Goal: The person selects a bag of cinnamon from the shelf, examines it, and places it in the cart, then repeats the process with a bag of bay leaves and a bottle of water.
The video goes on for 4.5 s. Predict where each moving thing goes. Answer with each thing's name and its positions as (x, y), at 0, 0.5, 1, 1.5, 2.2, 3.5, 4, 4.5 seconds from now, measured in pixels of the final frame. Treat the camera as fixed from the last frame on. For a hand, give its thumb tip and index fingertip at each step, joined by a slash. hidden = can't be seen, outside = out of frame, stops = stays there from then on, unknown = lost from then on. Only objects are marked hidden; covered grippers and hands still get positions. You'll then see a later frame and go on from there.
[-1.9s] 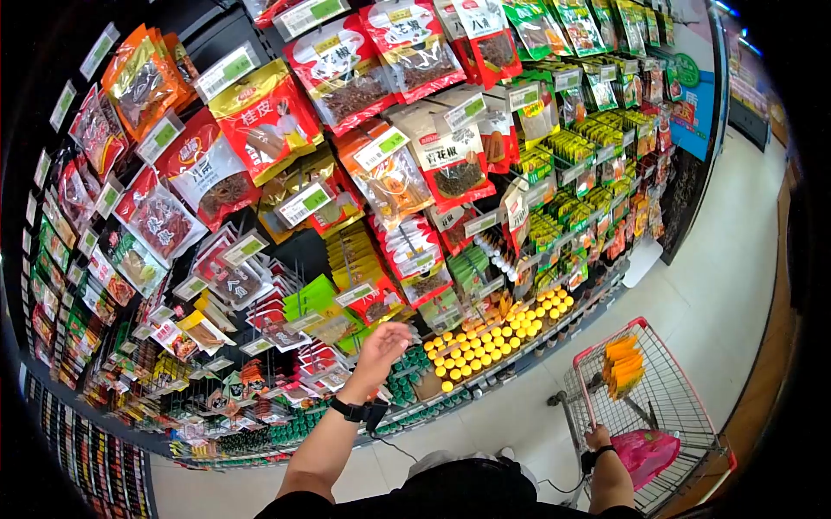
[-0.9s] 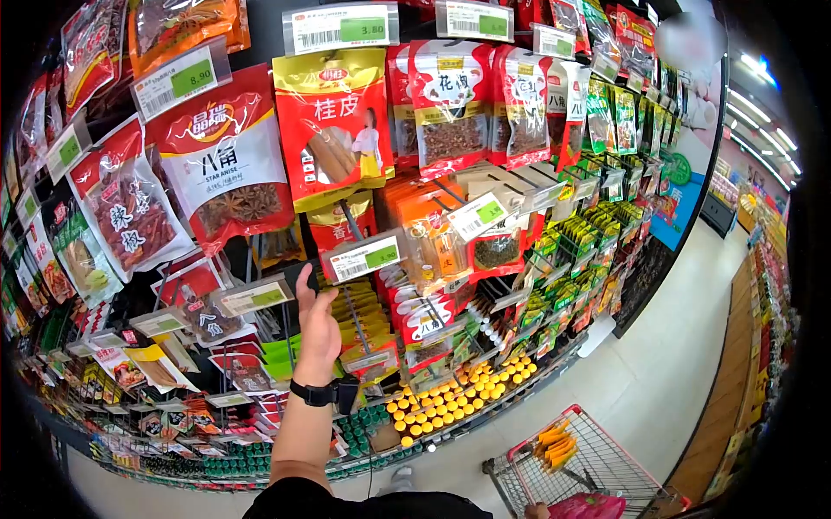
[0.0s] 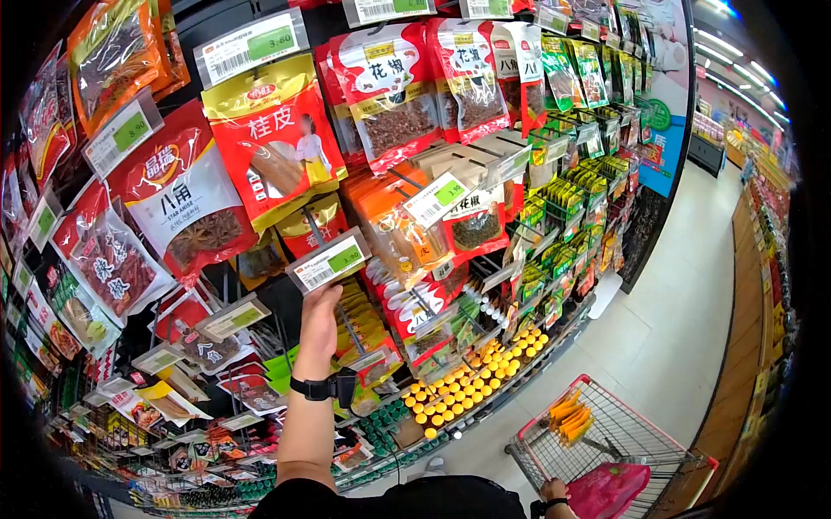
red and gold bay leaf packet: (316, 231) (316, 231) (316, 231) (322, 231) (329, 245) (343, 279) (337, 274) (342, 281)
left hand: (337, 288)/(324, 268) (324, 280)/(320, 264) (305, 254)/(276, 237) (305, 217)/(299, 208) (304, 213)/(300, 204) (311, 262)/(276, 231) (329, 287)/(282, 268) (322, 298)/(305, 273)

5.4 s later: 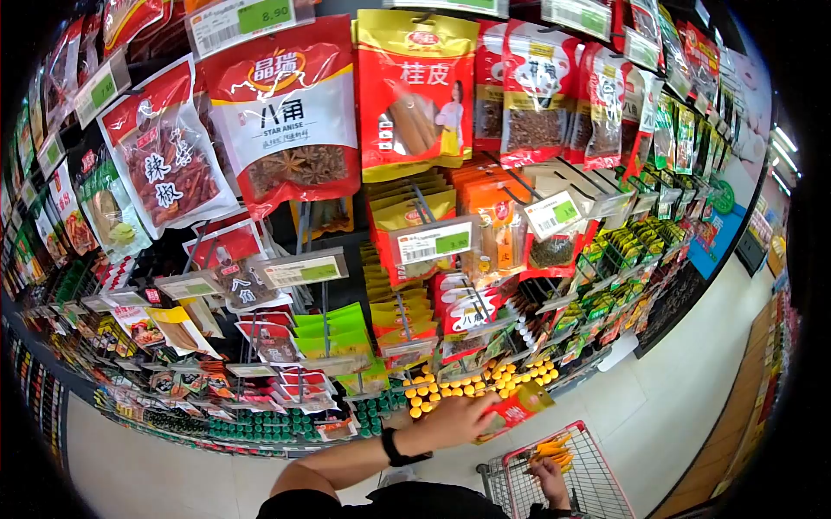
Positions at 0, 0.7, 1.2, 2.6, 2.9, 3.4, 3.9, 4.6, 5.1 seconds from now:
red and gold bay leaf packet: (515, 410) (520, 418) (537, 422) (599, 476) (586, 487) (573, 473) (573, 473) (570, 474) (566, 474)
left hand: (493, 416)/(493, 403) (500, 420)/(502, 389) (506, 430)/(514, 424) (550, 465)/(559, 455) (547, 473)/(554, 466) (543, 475)/(549, 468) (532, 478)/(538, 471) (521, 480)/(524, 473) (522, 477)/(524, 469)
right hand: (535, 465)/(534, 471) (521, 435)/(536, 419) (525, 448)/(524, 442) (585, 491)/(581, 492) (573, 491)/(575, 489) (558, 480)/(561, 479) (554, 479)/(559, 481) (558, 481)/(556, 482) (553, 480)/(552, 481)

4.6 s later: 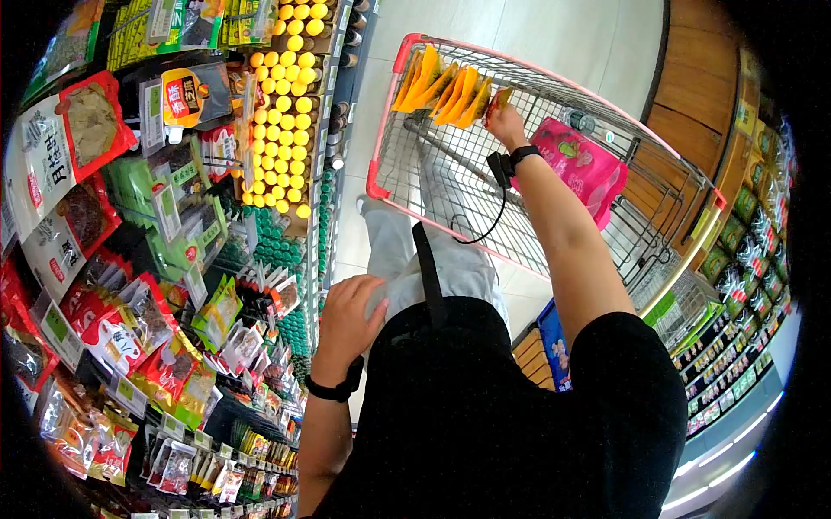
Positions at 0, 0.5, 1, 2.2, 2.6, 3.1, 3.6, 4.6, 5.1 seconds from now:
red and gold bay leaf packet: (113, 448) (113, 448) (113, 448) (113, 448) (113, 448) (113, 448) (134, 467) (295, 417) (324, 447)
left hand: (385, 302)/(380, 282) (381, 296)/(376, 275) (382, 304)/(376, 285) (343, 349)/(336, 347) (308, 376)/(288, 364) (297, 397)/(285, 387) (307, 384)/(299, 373) (300, 411)/(285, 400) (324, 437)/(305, 411)
right hand: (494, 109)/(495, 108) (487, 111)/(489, 104) (477, 120)/(496, 106) (394, 257)/(392, 264) (211, 516)/(185, 496) (135, 458)/(132, 445) (142, 486)/(135, 473) (314, 422)/(302, 387) (348, 459)/(337, 440)

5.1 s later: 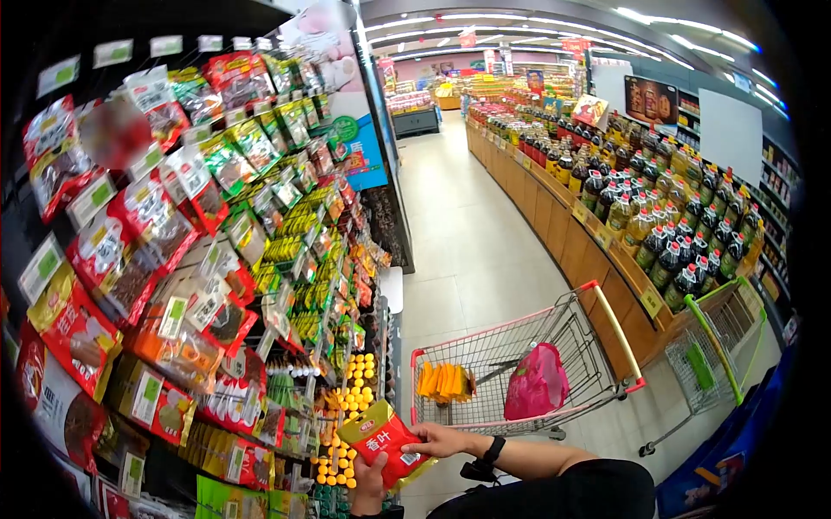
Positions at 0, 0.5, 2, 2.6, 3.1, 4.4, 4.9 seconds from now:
red and gold bay leaf packet: (386, 444) (469, 371) (482, 369) (463, 372) (467, 378) stops
left hand: (386, 451)/(376, 438) (472, 384)/(454, 370) (466, 397)/(457, 370) (435, 382)/(436, 379) (434, 379)/(435, 375) (476, 431)/(468, 429) (477, 425)/(469, 422)
right hand: (403, 450)/(396, 449) (485, 393)/(482, 370) (485, 373)/(485, 368) (486, 365)/(498, 350) (489, 363)/(497, 365) (478, 373)/(479, 370) (474, 374)/(475, 378)

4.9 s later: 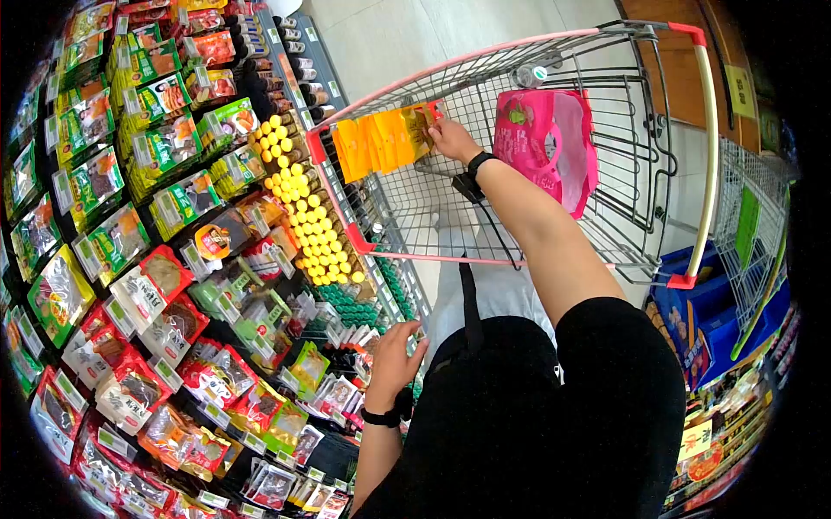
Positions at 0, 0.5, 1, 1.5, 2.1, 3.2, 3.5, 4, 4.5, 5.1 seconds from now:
clear water bottle with green label: (530, 77) (530, 77) (523, 82) (372, 360) (375, 456) outside outside outside outside (346, 482)
white bottle cap: (539, 73) (534, 76) (529, 79) hidden hidden hidden hidden hidden hidden (345, 493)
left hand: (427, 341)/(417, 326) (430, 333)/(422, 319) (427, 339)/(419, 323) (388, 371)/(346, 367) (397, 446)/(375, 434) outside outside outside outside (360, 482)/(332, 475)
right hand: (429, 130)/(435, 130) (512, 81)/(531, 64) (521, 84)/(532, 77) (386, 362)/(421, 359) (389, 472)/(367, 467) (369, 482)/(349, 487) (361, 484)/(346, 484) (356, 477)/(337, 479) (360, 469)/(339, 471) (353, 490)/(335, 486)

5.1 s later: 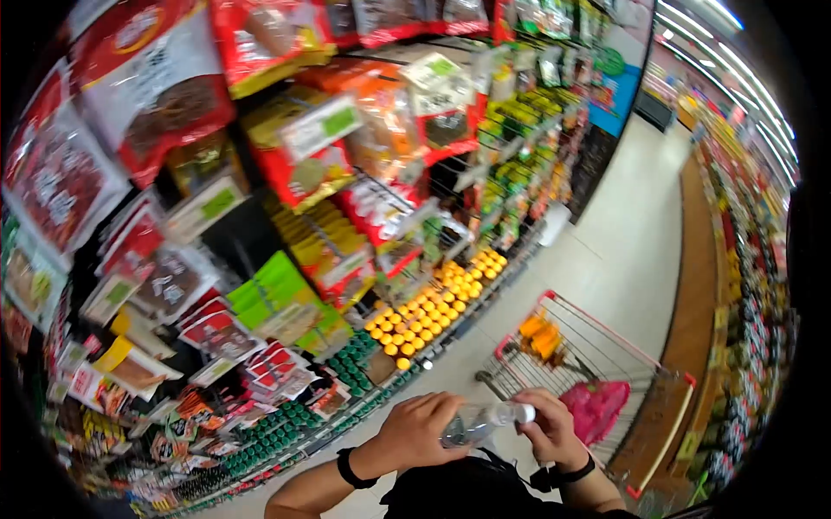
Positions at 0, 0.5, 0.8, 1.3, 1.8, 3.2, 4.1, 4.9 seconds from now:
clear water bottle with green label: (475, 423) (492, 432) (522, 426) (582, 379) (610, 371) (593, 364) (611, 361) hidden
white bottle cap: (523, 414) (516, 424) (543, 421) (588, 398) (617, 381) hidden (610, 364) hidden
left hand: (472, 442)/(463, 402) (485, 450)/(484, 419) (509, 440)/(517, 412) (564, 391)/(580, 366) (568, 378)/(573, 359) (488, 418)/(483, 406) (549, 381)/(544, 374) (488, 412)/(487, 399)
right hand: (520, 422)/(516, 398) (523, 431)/(516, 413) (540, 419)/(547, 425) (586, 394)/(584, 405) (617, 374)/(616, 389) (573, 379)/(580, 370) (600, 371)/(607, 364) (548, 354)/(547, 354)

